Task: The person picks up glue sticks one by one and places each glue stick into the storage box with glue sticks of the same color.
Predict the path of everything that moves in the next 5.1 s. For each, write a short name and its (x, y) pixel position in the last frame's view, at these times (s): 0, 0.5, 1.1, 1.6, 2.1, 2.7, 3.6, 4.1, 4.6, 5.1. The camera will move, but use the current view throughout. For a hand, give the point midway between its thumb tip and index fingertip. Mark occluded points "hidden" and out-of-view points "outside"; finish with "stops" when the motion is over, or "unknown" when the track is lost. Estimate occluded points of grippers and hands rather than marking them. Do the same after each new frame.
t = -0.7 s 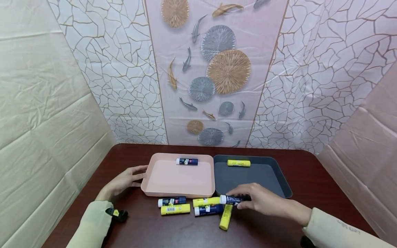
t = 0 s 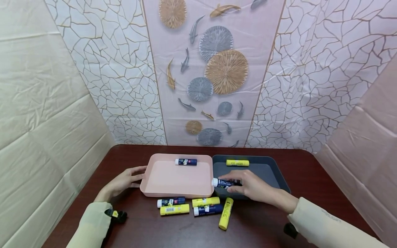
dark blue glue stick with white end: (227, 183) (224, 177) (215, 171) (206, 165) (200, 161) (193, 156) (186, 158) (185, 165) (184, 170) (185, 168)
right hand: (226, 184) (223, 178) (215, 171) (207, 166) (200, 161) (194, 156) (188, 158) (187, 165) (186, 169) (187, 162)

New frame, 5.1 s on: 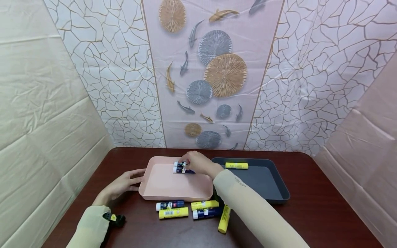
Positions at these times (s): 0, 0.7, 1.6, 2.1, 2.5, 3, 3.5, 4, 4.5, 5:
right hand: (186, 164) (196, 166) (216, 190) (225, 197) (228, 205) (230, 213) (231, 216) (233, 219) stops

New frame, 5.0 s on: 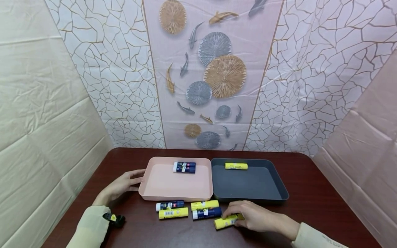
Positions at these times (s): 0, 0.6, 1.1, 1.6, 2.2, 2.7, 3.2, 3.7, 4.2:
yellow glue stick: (228, 221) (229, 217) (233, 202) (239, 190) (244, 180) (245, 174) (243, 169) (239, 169) (235, 170)
right hand: (231, 221) (230, 216) (235, 201) (241, 190) (246, 180) (247, 175) (245, 168) (241, 169) (238, 169)

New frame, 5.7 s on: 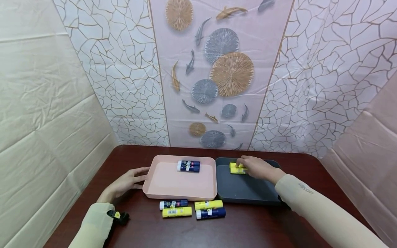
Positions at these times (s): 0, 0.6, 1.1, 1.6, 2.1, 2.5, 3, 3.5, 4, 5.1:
dark blue glue stick with white end: (211, 213) (211, 213) (211, 213) (211, 213) (211, 213) (211, 213) (211, 213) (211, 213) (211, 215) (213, 224)
right hand: (243, 170) (242, 168) (237, 173) (234, 180) (231, 183) (225, 192) (218, 202) (213, 211) (210, 216) (213, 223)

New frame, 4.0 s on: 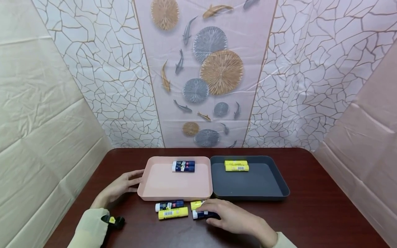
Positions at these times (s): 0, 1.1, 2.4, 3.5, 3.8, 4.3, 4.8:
dark blue glue stick with white end: (207, 214) (209, 222) (205, 216) (205, 195) (204, 190) (201, 178) (198, 170)
right hand: (205, 215) (208, 222) (205, 215) (205, 195) (204, 189) (202, 177) (199, 170)

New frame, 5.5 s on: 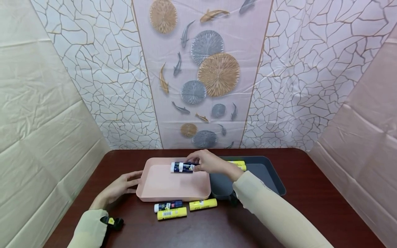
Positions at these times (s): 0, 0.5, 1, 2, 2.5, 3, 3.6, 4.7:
dark blue glue stick with white end: (190, 167) (186, 167) (181, 168) (179, 174) stops
right hand: (192, 165) (187, 166) (182, 167) (180, 173) (181, 174) (181, 173) (181, 172) (198, 168)

